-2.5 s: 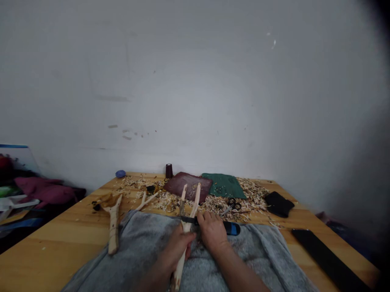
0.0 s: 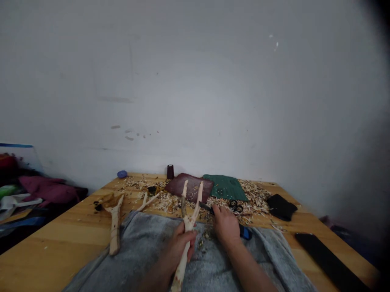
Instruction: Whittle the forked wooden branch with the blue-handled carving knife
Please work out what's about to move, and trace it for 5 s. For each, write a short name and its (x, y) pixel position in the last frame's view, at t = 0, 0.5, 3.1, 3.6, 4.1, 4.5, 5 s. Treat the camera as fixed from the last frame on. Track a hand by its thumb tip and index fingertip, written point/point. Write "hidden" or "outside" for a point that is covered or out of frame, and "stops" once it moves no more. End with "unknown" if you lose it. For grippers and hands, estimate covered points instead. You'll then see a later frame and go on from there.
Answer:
blue-handled carving knife: (225, 221) (211, 230) (210, 228) (210, 228) (214, 226) (223, 223) (219, 223)
left hand: (196, 231)/(195, 228) (192, 234)/(189, 238) (193, 236)/(190, 233) (192, 235)/(190, 230) (193, 234)/(191, 228) (193, 235)/(192, 229) (196, 230)/(194, 218)
right hand: (215, 217)/(212, 210) (201, 227)/(197, 221) (201, 226)/(197, 221) (203, 224)/(199, 220) (208, 223)/(204, 218) (214, 219)/(211, 214) (212, 220)/(208, 213)

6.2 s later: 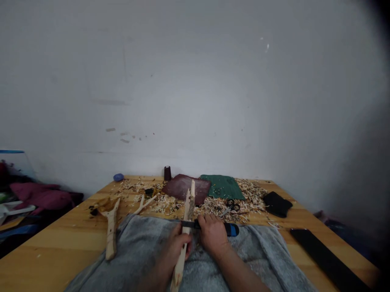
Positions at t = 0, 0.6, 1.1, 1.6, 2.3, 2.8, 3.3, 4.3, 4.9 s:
blue-handled carving knife: (211, 227) (211, 229) (213, 228) (216, 218) (212, 219) (206, 228) (206, 235) (205, 236) (203, 237)
right hand: (202, 225)/(200, 223) (203, 228)/(199, 216) (199, 224)/(202, 223) (217, 208)/(208, 205) (211, 209)/(209, 225) (199, 223)/(199, 225) (197, 228)/(197, 230) (197, 231)/(197, 233) (194, 233)/(193, 235)

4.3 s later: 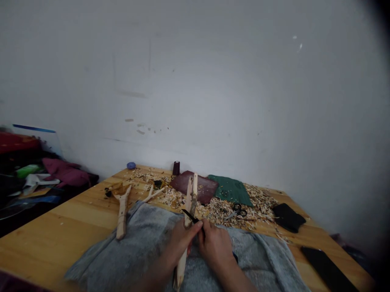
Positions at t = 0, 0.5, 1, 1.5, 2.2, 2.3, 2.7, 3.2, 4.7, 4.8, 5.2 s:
forked wooden branch: (187, 224) (187, 224) (188, 223) (193, 220) (196, 220) (196, 215) (181, 207) (185, 212) hidden hidden (183, 241)
blue-handled carving knife: (210, 234) (207, 235) (209, 233) (212, 222) (221, 218) (218, 219) (216, 229) (228, 222) (222, 267) stops
left hand: (201, 221)/(196, 231) (199, 220)/(196, 235) (200, 222)/(196, 230) (199, 224)/(197, 224) (198, 223)/(199, 223) (199, 223)/(199, 217) (189, 214)/(188, 209) (199, 222)/(198, 233) unknown
right hand: (202, 228)/(201, 230) (199, 229)/(198, 231) (201, 228)/(200, 230) (208, 218)/(205, 219) (214, 214)/(214, 210) (212, 216)/(214, 209) (197, 238)/(201, 218) (217, 224)/(212, 219) (207, 255)/(201, 248) (208, 257)/(201, 250) (211, 263)/(201, 253)

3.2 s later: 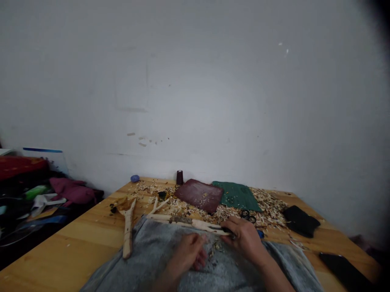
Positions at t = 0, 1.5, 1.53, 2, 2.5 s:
forked wooden branch: (192, 224) hidden hidden (192, 256) (192, 257)
blue-handled carving knife: (236, 232) (235, 283) (235, 286) (235, 282) (233, 283)
right hand: (225, 235)/(220, 230) (218, 270)/(211, 262) (220, 273)/(211, 265) (224, 279)/(212, 268) (218, 275)/(209, 264)

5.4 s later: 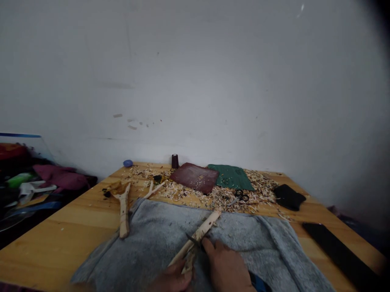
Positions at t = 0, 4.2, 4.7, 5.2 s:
forked wooden branch: (193, 242) hidden (191, 232) (191, 232)
blue-handled carving knife: (225, 262) (219, 254) (218, 255) (222, 249)
right hand: (219, 256)/(204, 242) (213, 251)/(201, 241) (209, 247)/(197, 233) (210, 238)/(200, 229)

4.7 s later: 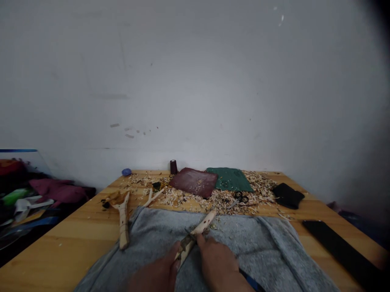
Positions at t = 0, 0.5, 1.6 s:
right hand: (211, 253)/(198, 239) (212, 243)/(201, 234) (210, 247)/(197, 233)

